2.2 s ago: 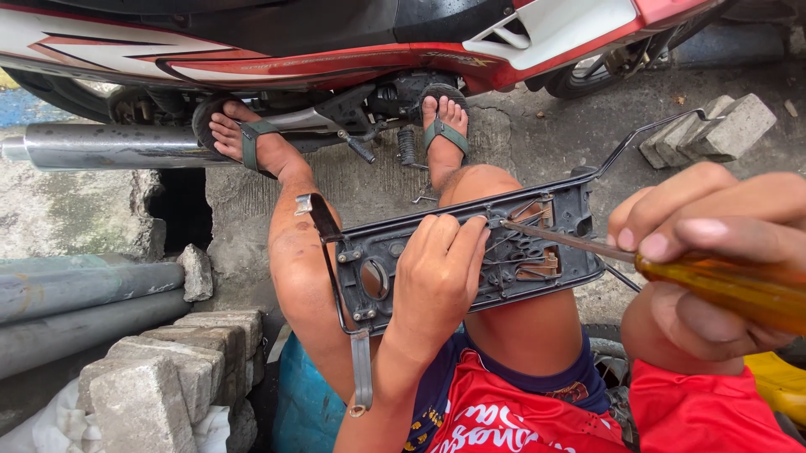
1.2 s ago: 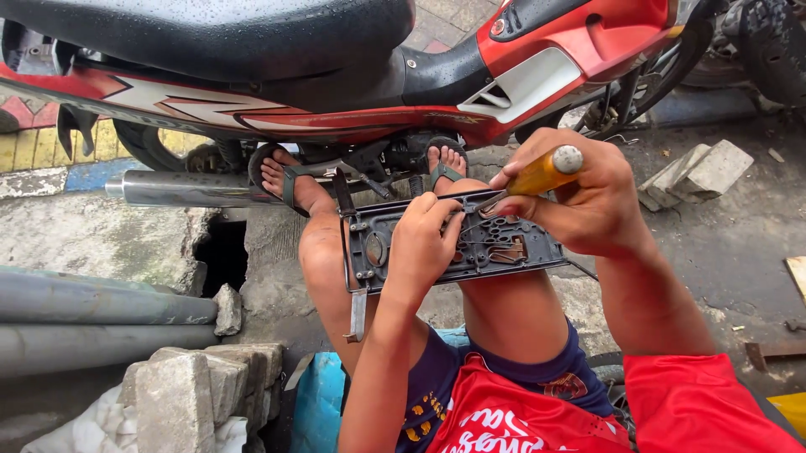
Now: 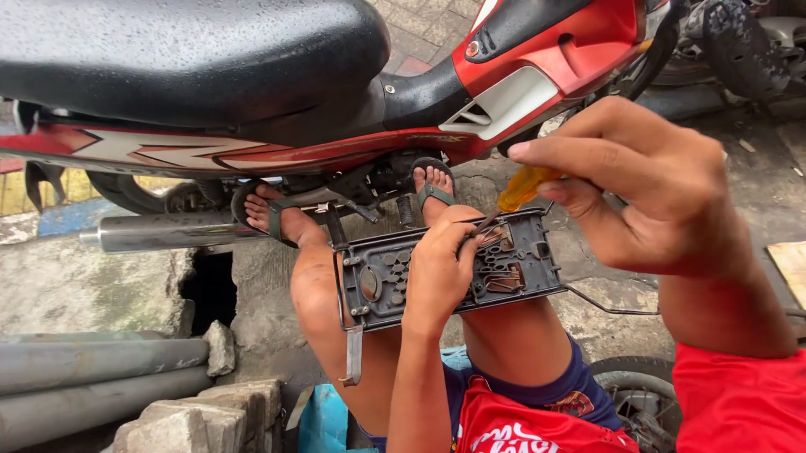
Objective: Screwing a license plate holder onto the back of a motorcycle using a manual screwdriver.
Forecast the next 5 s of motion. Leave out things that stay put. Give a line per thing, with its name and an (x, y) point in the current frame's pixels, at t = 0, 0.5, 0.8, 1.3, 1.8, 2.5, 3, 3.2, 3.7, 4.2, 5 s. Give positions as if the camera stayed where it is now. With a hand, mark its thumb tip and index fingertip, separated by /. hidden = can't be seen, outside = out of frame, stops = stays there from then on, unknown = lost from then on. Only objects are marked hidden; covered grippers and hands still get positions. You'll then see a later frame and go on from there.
yellow-handled screwdriver: (515, 195) (508, 208) (503, 218) (506, 211) (512, 206) (511, 208) (512, 216) (510, 209) (513, 208) (512, 210) (517, 206)
left hand: (478, 236)/(480, 235) (468, 242)/(468, 237) stops
right hand: (547, 166)/(522, 148) (539, 208)/(532, 155) (544, 223)/(523, 178) (556, 184)/(514, 171) (535, 215)/(537, 156) (540, 219)/(521, 161) (541, 222)/(517, 179) (545, 216)/(514, 143) (539, 211)/(521, 150) (537, 219)/(522, 149) (577, 172)/(525, 156)

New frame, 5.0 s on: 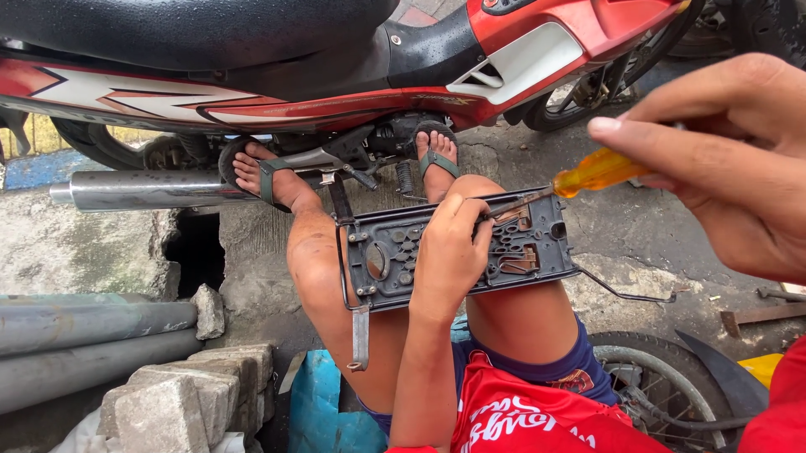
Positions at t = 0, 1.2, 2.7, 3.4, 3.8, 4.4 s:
left hand: (488, 220)/(485, 214) (486, 220)/(486, 215) (486, 219)/(486, 215) (486, 227)/(480, 214) (473, 224)/(475, 214) (471, 222)/(474, 214)
right hand: (657, 142)/(598, 119) (614, 183)/(599, 107) (624, 197)/(586, 145) (633, 182)/(591, 136) (626, 202)/(587, 165) (627, 188)/(598, 141)

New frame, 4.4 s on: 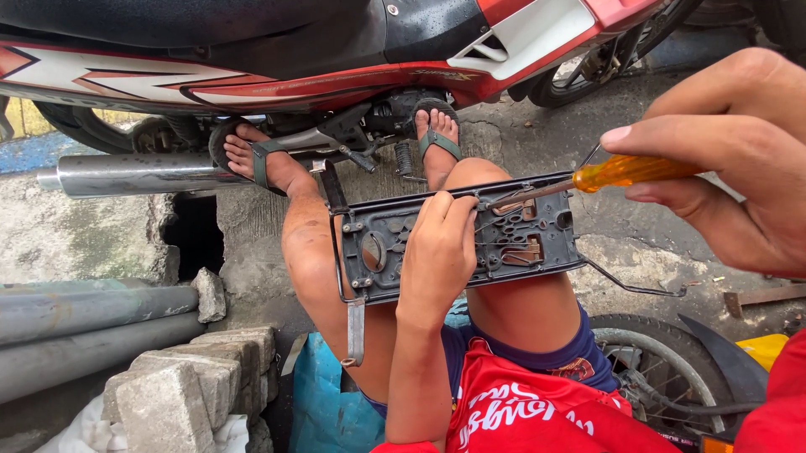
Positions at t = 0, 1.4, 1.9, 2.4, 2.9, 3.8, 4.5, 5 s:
yellow-handled screwdriver: (594, 177) (596, 175) (593, 183) (589, 189) (589, 188) (663, 115) (492, 105) (473, 114)
left hand: (469, 212)/(473, 203) (469, 211)/(473, 203) (469, 212)/(474, 204) (470, 213)/(474, 205) (469, 213)/(474, 206) (474, 215)/(474, 204) (478, 219)/(483, 202) (440, 225)/(465, 191)
right hand: (641, 183)/(610, 130) (627, 185)/(611, 132) (593, 216)/(599, 130) (593, 217)/(603, 157) (620, 207)/(603, 154) (737, 98)/(728, 65) (499, 86)/(519, 61) (477, 103)/(496, 82)

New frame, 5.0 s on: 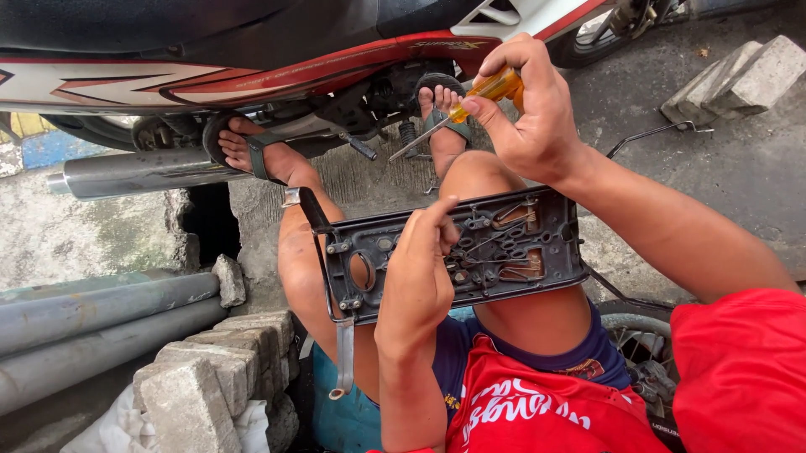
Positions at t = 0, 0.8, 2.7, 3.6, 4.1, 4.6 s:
yellow-handled screwdriver: (463, 111) (463, 111) hidden (571, 301) (522, 316) (521, 320)
left hand: (430, 237)/(455, 200) (458, 231)/(456, 226) (471, 231)/(470, 221) stops

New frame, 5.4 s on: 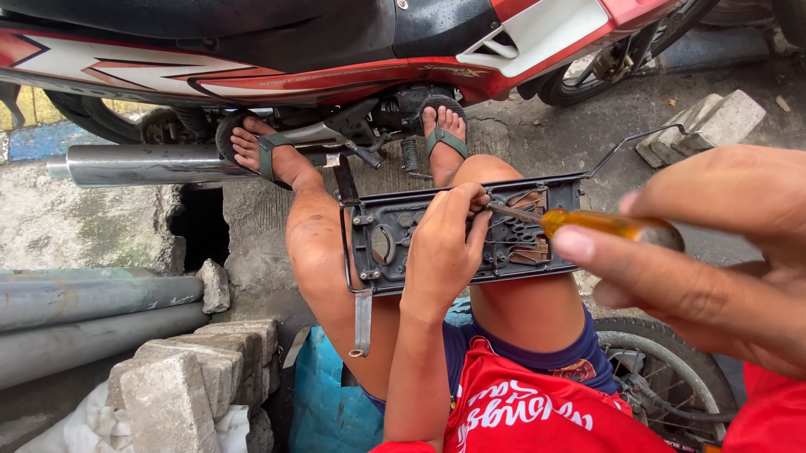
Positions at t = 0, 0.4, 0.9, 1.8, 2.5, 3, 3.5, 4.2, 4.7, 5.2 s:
yellow-handled screwdriver: (567, 223) (572, 221) (578, 225) (578, 216) (576, 208) stops
right hand: (635, 273)/(587, 241) (624, 269)/(607, 207) (634, 279)/(622, 222) (645, 252)/(620, 190) (680, 225)/(618, 178) (675, 212)/(618, 186) (640, 222)/(607, 190) (626, 241)/(595, 178) (647, 218)/(599, 173) (638, 227)/(598, 173)

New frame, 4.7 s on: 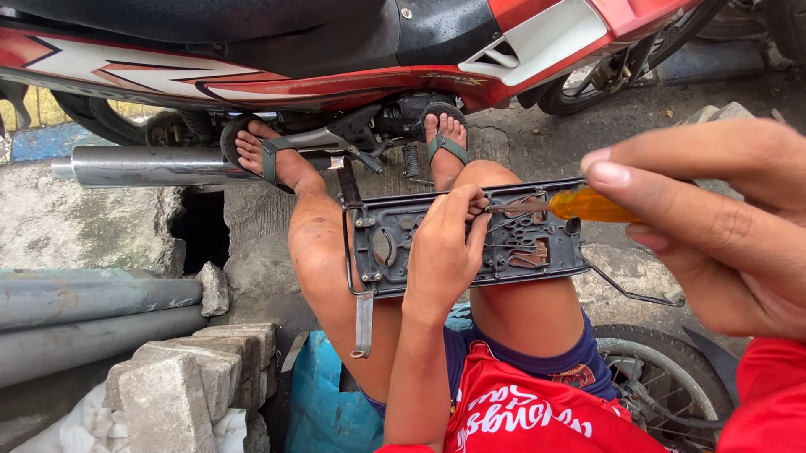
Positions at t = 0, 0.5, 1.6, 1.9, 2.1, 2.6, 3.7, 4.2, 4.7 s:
right hand: (644, 219)/(598, 174) (636, 227)/(597, 175) (637, 238)/(597, 178) (598, 266)/(595, 188) (634, 241)/(599, 168) (618, 241)/(590, 196) (611, 245)/(602, 190) (624, 206)/(603, 170) (627, 216)/(601, 140)

